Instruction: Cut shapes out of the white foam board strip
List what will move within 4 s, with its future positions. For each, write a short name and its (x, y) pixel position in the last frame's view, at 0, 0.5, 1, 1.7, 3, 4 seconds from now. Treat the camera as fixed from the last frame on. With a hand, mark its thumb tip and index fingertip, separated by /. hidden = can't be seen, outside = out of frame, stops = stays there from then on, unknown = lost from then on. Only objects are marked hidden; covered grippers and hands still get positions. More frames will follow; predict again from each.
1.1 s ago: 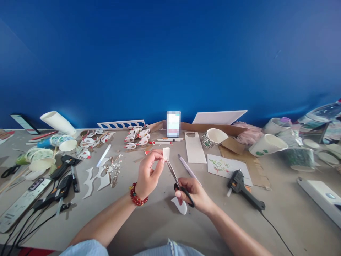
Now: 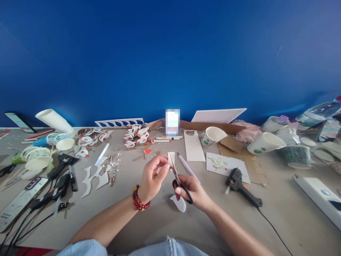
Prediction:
black-handled scissors: (178, 181) (178, 180) (178, 180) (178, 180) (178, 181) (182, 175)
small white foam board strip: (171, 159) (171, 158) (171, 159) (172, 160) (174, 162) (171, 175)
right hand: (176, 190)/(179, 192) (175, 189)/(179, 194) (174, 188)/(181, 192) (173, 189)/(184, 190) (174, 190)/(184, 191) (175, 180)/(179, 182)

